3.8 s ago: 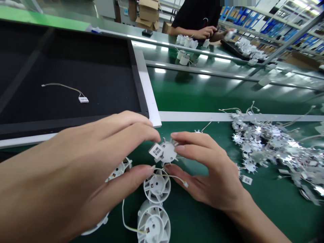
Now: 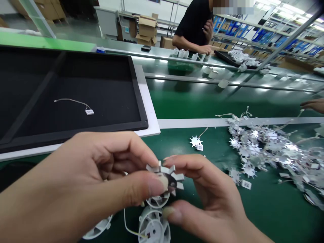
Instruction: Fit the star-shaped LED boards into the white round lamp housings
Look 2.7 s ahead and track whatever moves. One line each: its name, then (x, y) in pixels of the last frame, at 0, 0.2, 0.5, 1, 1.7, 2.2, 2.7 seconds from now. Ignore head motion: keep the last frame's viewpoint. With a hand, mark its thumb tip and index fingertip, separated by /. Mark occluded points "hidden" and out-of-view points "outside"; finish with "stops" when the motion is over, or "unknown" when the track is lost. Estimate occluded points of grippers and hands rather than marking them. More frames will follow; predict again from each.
star-shaped LED board with wire: (165, 180) (159, 177) (156, 172) (160, 170) (162, 172) (162, 166) (163, 163)
left hand: (166, 177)/(171, 181) (168, 170)/(166, 143) (164, 166)/(160, 163) (156, 171)/(147, 162) (165, 169)/(159, 161) (162, 170)/(156, 161) (160, 157)/(155, 143)
right hand: (159, 200)/(163, 171) (166, 180)/(158, 183) (170, 175)/(158, 182) (161, 179)/(158, 178) (159, 187)/(158, 191) (159, 181)/(165, 192) (162, 177)/(168, 187)

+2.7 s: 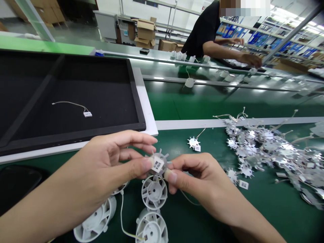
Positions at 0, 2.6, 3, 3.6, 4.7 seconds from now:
star-shaped LED board with wire: (159, 164) (162, 141) (171, 137) (175, 134) (152, 164)
white round lamp housing: (154, 192) (154, 192) (154, 192) (148, 169) (151, 169)
right hand: (158, 178)/(164, 188) (166, 148)/(162, 152) (175, 142)/(172, 147) (179, 142)/(173, 149) (158, 164)/(157, 175)

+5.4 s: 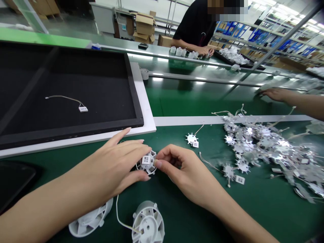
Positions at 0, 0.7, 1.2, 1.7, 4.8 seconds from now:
white round lamp housing: (145, 74) (145, 74) (145, 74) (145, 74) (158, 85)
left hand: (148, 172)/(150, 158) (147, 172)/(152, 159) (146, 173)/(156, 158) (149, 166)/(154, 155) (130, 142)/(131, 143)
right hand: (154, 160)/(156, 166) (163, 163)/(157, 167) (166, 163)/(160, 166) (164, 164)/(162, 163) (158, 94)/(154, 82)

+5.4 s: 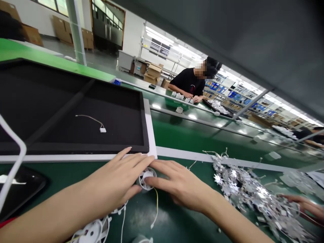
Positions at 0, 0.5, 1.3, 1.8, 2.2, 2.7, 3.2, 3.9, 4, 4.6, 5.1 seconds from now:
white round lamp housing: (148, 179) (149, 179) (148, 179) (151, 186) (153, 184) (153, 180) stops
star-shaped LED board with wire: (187, 173) (187, 173) (187, 173) (181, 174) (185, 168) (165, 201) (168, 197) (167, 190) (167, 190) (166, 190) (172, 191)
left hand: (137, 185)/(154, 163) (144, 186)/(153, 183) (143, 183)/(152, 187) (152, 198)/(155, 183) (156, 184)/(159, 177) (166, 217)/(179, 177) (165, 198)/(173, 182) (176, 193)/(168, 185) (177, 193)/(169, 184) (175, 187)/(163, 177) (185, 197)/(173, 183)
right hand: (165, 183)/(145, 182) (162, 201)/(156, 202) (196, 185)/(182, 161) (186, 179)/(178, 167) (189, 174)/(186, 159) (178, 210)/(166, 202) (177, 211)/(185, 178) (174, 195)/(172, 196) (176, 195)/(172, 195) (184, 210)/(173, 207) (182, 204)/(174, 202)

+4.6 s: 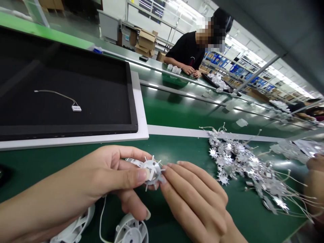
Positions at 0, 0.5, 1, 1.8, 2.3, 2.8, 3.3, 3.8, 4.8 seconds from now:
white round lamp housing: (136, 167) (136, 167) (136, 167) (136, 167) (136, 167) (142, 171) (137, 165) (137, 168) (136, 169)
star-shaped LED board with wire: (152, 171) (158, 174) (152, 164) (152, 167) (153, 167) (152, 168) (140, 163) (138, 166) (137, 168)
left hand: (160, 170)/(152, 156) (172, 183)/(160, 164) (161, 167)/(155, 160) (159, 168)/(152, 162) (157, 161)/(148, 158) (150, 177)/(157, 160) (141, 172)/(141, 157) (138, 176)/(138, 163) (138, 179)/(136, 169)
right hand: (172, 194)/(160, 189) (171, 186)/(161, 184) (165, 172)/(161, 160) (155, 177)/(150, 180) (158, 172)/(160, 182) (157, 169)/(156, 182) (151, 160)/(149, 168) (148, 163)/(148, 171) (147, 164)/(148, 172)

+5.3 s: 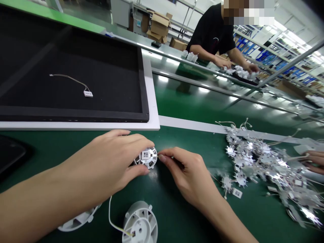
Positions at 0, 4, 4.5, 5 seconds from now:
white round lamp housing: (146, 157) (169, 142) stops
star-shaped LED board with wire: (147, 156) (171, 139) stops
white round lamp housing: (140, 225) (161, 209) (154, 200) (149, 196)
right hand: (162, 155)/(154, 159) (177, 242)/(169, 223) (184, 180)/(181, 179) (211, 162)/(211, 170)

